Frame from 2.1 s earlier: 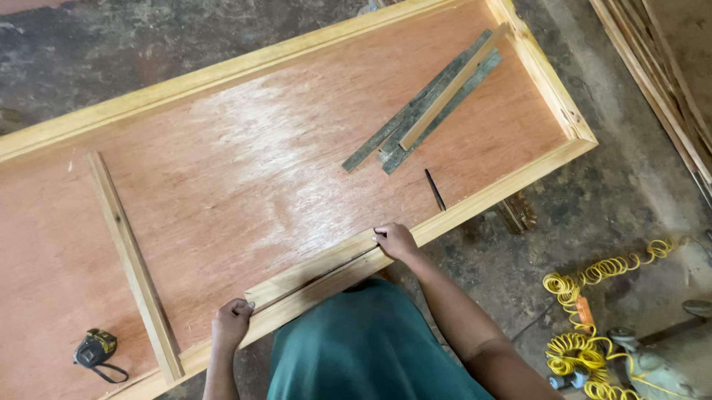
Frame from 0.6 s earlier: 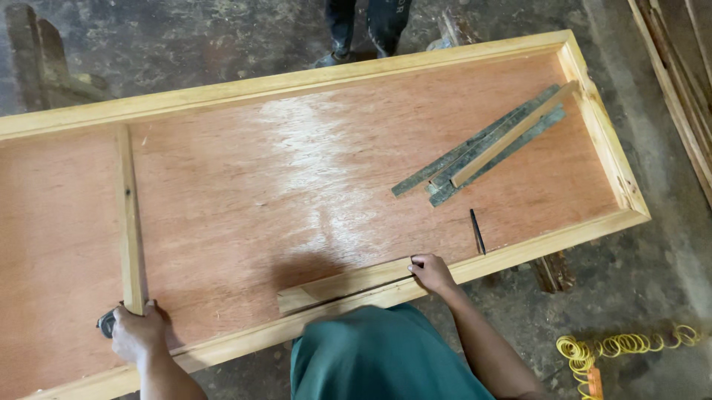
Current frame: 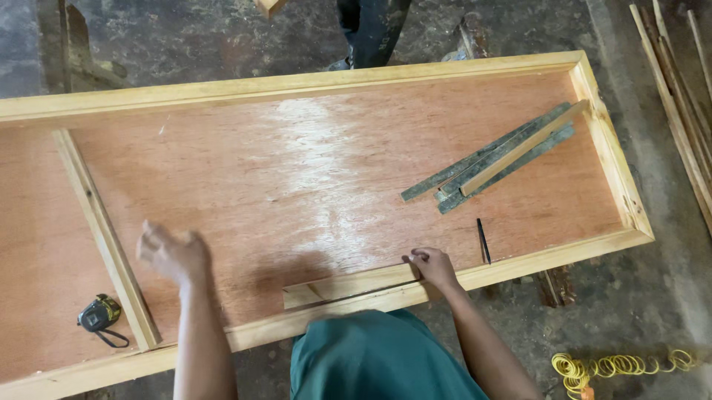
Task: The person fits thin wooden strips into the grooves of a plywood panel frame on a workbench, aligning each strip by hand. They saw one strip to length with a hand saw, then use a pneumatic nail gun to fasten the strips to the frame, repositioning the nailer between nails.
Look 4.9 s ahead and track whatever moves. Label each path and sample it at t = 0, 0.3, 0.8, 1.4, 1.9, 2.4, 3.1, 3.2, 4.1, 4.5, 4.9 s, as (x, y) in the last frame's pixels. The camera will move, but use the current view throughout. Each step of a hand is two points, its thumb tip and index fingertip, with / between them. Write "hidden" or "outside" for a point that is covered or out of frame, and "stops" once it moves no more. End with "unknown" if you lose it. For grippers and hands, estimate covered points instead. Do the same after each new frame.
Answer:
short tan wooden plank: (349, 286) (344, 289) (346, 300) (379, 284) (379, 284) (379, 284) hidden hidden hidden hidden hidden
short pale wooden plank: hidden (266, 7) (266, 7) (352, 189) (354, 237) (350, 243) (357, 283) (358, 284) (365, 287) (361, 286) (356, 286)
short weathered wooden block: (269, 6) (269, 6) (269, 6) (365, 201) (373, 240) (283, 247) (286, 250) (301, 243) (355, 161) stops
left hand: (189, 236)/(143, 223) (245, 157)/(196, 132) (321, 188)/(290, 141) (329, 227)/(324, 209) (353, 298)/(354, 279) (294, 297)/(281, 288) (282, 300)/(262, 283) (290, 286)/(272, 268) (303, 275)/(290, 257) (309, 309)/(299, 310) (307, 310)/(296, 313)
right hand: (407, 254)/(411, 248) (407, 250)/(405, 244) (413, 274)/(418, 266) (407, 294)/(410, 285) (362, 273)/(360, 256) (386, 274)/(385, 241) (400, 279)/(409, 253) (401, 282)/(409, 254) (415, 283)/(420, 271) (410, 284)/(415, 274) (405, 282)/(411, 272)

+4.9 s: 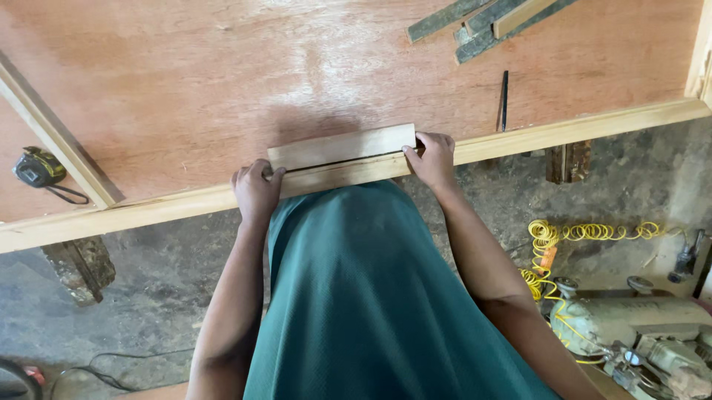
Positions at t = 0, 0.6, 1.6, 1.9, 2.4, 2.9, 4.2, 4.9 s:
short pale wooden plank: (342, 147) (341, 147) (320, 157) (337, 151) (336, 155) (335, 160) stops
thin wooden strip: (532, 9) (532, 9) (612, 0) outside (418, 17) (414, 29) (421, 10) (409, 22)
left hand: (284, 171)/(271, 173) (283, 172)/(269, 174) (267, 189)/(237, 175) (300, 150)/(279, 129) (345, 135)/(336, 109) (350, 168)/(345, 140) stops
right hand: (402, 146)/(411, 134) (400, 143)/(412, 130) (527, 41)/(518, 61) (416, 124)/(420, 112) (404, 79)/(410, 71) (401, 84)/(406, 83) (408, 83)/(411, 85) (404, 91)/(407, 94)

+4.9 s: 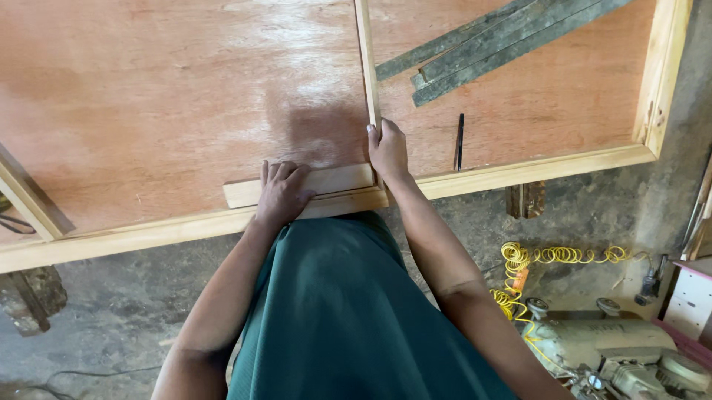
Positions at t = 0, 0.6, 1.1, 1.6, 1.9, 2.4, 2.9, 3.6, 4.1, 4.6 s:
short pale wooden plank: (298, 184) (296, 188) (282, 189) stops
thin wooden strip: (366, 56) (363, 79) (364, 83) (363, 73) (363, 80) (371, 43) (362, 47) (362, 68) (371, 105) (382, 101)
left hand: (313, 195)/(308, 168) (311, 199)/(306, 171) (293, 198)/(293, 173) (297, 197)/(296, 172) (298, 197)/(296, 174) (300, 193)/(299, 167) (299, 194)/(297, 170) (332, 187)/(321, 156) (389, 122)/(385, 127) (398, 117)/(397, 116)
right hand: (367, 119)/(371, 122) (360, 118)/(364, 119) (362, 119)/(361, 119) (361, 118)/(363, 118) (358, 119)/(361, 120) (362, 90)/(363, 95) (364, 116)/(368, 117) (358, 112)/(367, 114) (420, 142)/(410, 133) (382, 185)/(387, 178)

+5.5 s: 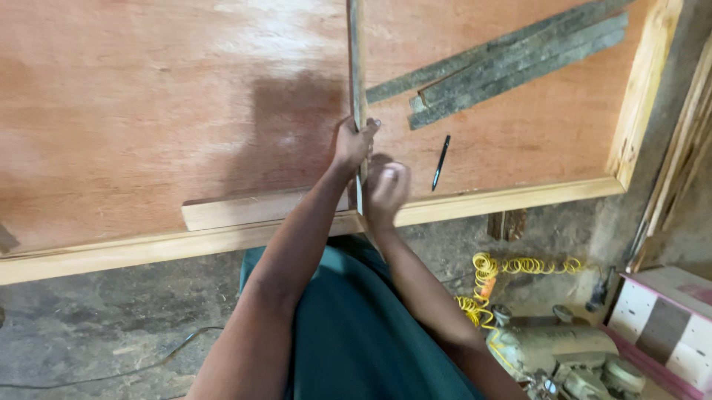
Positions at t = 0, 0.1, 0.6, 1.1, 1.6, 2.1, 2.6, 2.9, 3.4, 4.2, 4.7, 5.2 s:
thin wooden strip: (358, 78) (358, 76) (363, 63) (361, 46) (392, 160) (393, 232) (428, 248) (463, 237) (621, 294) (679, 255) (664, 247) (606, 251)
left hand: (381, 117)/(376, 122) (381, 115)/(377, 121) (388, 109)/(363, 102) (359, 122)/(355, 104) (379, 243)/(406, 231) (440, 266)/(434, 247) (400, 234)/(389, 222) (478, 253)/(471, 238) (619, 309)/(631, 298) (679, 262)/(678, 249) (671, 252)/(658, 241) (642, 248)/(634, 245)
right hand: (387, 157)/(380, 155) (374, 149)/(369, 148) (360, 170)/(361, 164) (370, 167)/(377, 150) (398, 258)/(394, 252) (498, 302)/(496, 296) (497, 276)/(501, 267) (540, 307)/(544, 302) (588, 353)/(586, 349) outside outside outside

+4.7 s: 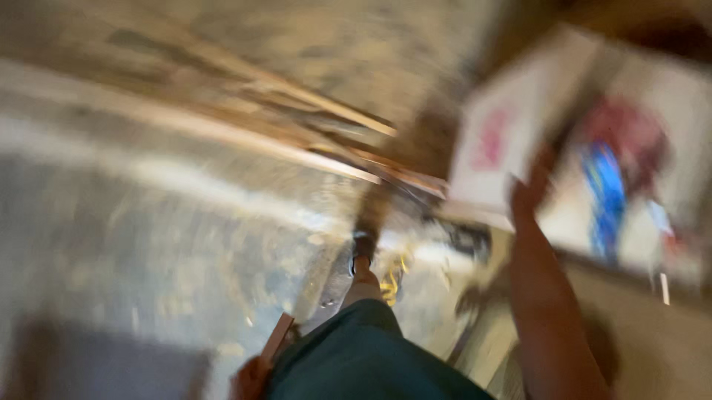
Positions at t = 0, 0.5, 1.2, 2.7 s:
thin wooden strip: (270, 347) outside outside outside
hand saw with orange handle: (567, 122) (344, 293) outside outside
left hand: (273, 349)/(264, 345) (261, 380)/(261, 377) outside outside
right hand: (510, 167)/(539, 148) (300, 214)/(311, 198) (160, 399)/(171, 379) outside

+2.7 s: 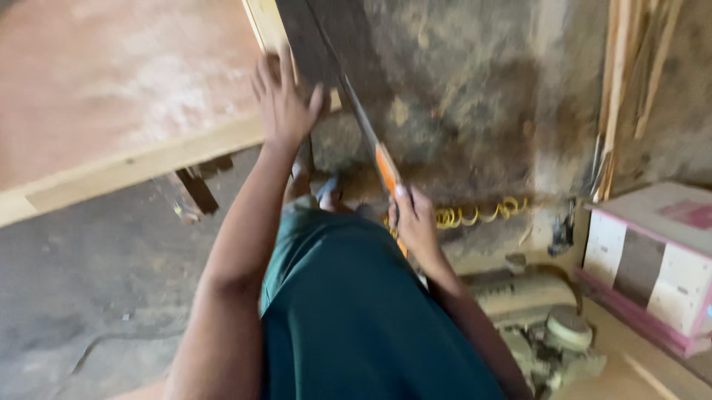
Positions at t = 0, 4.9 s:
hand saw with orange handle: (365, 122) (351, 141)

